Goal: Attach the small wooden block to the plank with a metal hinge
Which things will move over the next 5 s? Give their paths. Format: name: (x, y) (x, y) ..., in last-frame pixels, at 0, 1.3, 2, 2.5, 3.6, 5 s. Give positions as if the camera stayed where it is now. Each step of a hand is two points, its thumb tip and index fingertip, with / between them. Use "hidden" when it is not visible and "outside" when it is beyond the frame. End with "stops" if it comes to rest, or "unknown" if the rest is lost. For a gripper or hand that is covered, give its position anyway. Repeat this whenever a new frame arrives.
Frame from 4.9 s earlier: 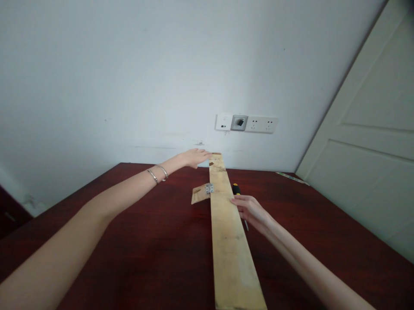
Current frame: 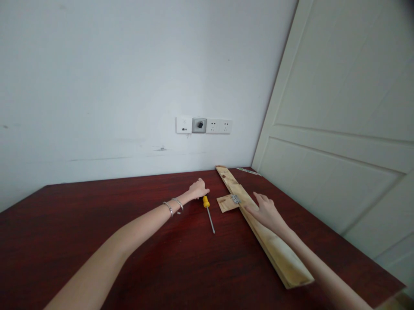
yellow and black screwdriver: (206, 203) (234, 175) (241, 177) (238, 177) (240, 181) (240, 181)
left hand: (209, 190)/(202, 184) (215, 164)/(208, 162) (173, 171)/(174, 173) (167, 175)/(169, 176) (164, 197)/(162, 190) (170, 185)/(169, 176)
right hand: (246, 205)/(253, 194) (232, 173)/(235, 177) (239, 177)/(240, 179) (237, 176)/(242, 179) (185, 195)/(189, 189) (202, 173)/(202, 170)

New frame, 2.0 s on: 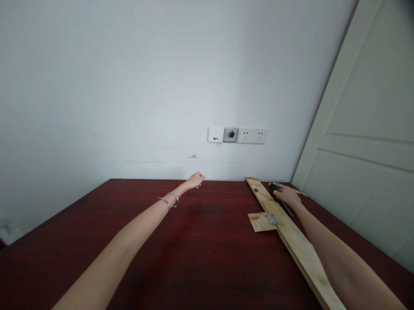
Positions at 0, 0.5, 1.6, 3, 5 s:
wooden plank with hinged block: (287, 229) (287, 229) (287, 229) (287, 229) (291, 237)
left hand: (203, 177)/(203, 179) (197, 181)/(199, 181) (194, 201)/(191, 194) (199, 191)/(198, 182) (261, 192)/(267, 194)
right hand: (275, 192)/(277, 194) (273, 191)/(279, 195) (213, 203)/(218, 197) (233, 183)/(232, 179) (302, 265)/(317, 242)

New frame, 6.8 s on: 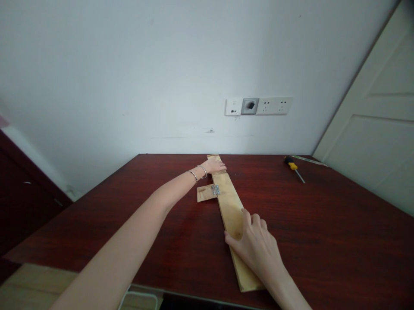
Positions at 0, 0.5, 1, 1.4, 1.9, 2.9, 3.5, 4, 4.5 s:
yellow and black screwdriver: (293, 166) (293, 166) (293, 166) (293, 166) (291, 164) (295, 157) (262, 149) (241, 148) (238, 151)
right hand: (232, 231)/(242, 214) (231, 223)/(242, 206) (281, 169)/(289, 166) (290, 171)/(300, 170) (290, 164)/(300, 165) (291, 163)/(298, 160) (262, 151)/(263, 148) (237, 152)/(242, 145) (235, 152)/(239, 146)

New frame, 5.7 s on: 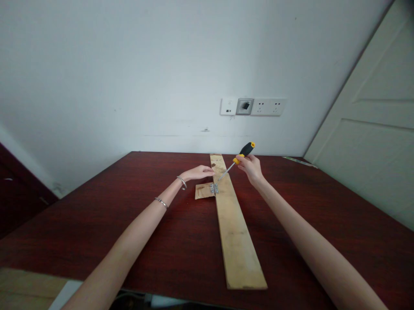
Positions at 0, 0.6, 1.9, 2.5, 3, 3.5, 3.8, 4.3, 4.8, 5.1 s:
yellow and black screwdriver: (239, 158) (228, 155) (222, 159) stops
left hand: (215, 175)/(216, 174) (211, 198)/(210, 184) (211, 200)/(211, 184) (211, 199)/(215, 182) stops
right hand: (237, 156)/(240, 156) (226, 157)/(228, 151) (221, 162)/(222, 153) (220, 157)/(224, 136) (221, 154)/(222, 136) (221, 153)/(220, 135) (219, 153)/(217, 135) (220, 151)/(219, 135) (220, 151)/(218, 136) (224, 152)/(217, 137)

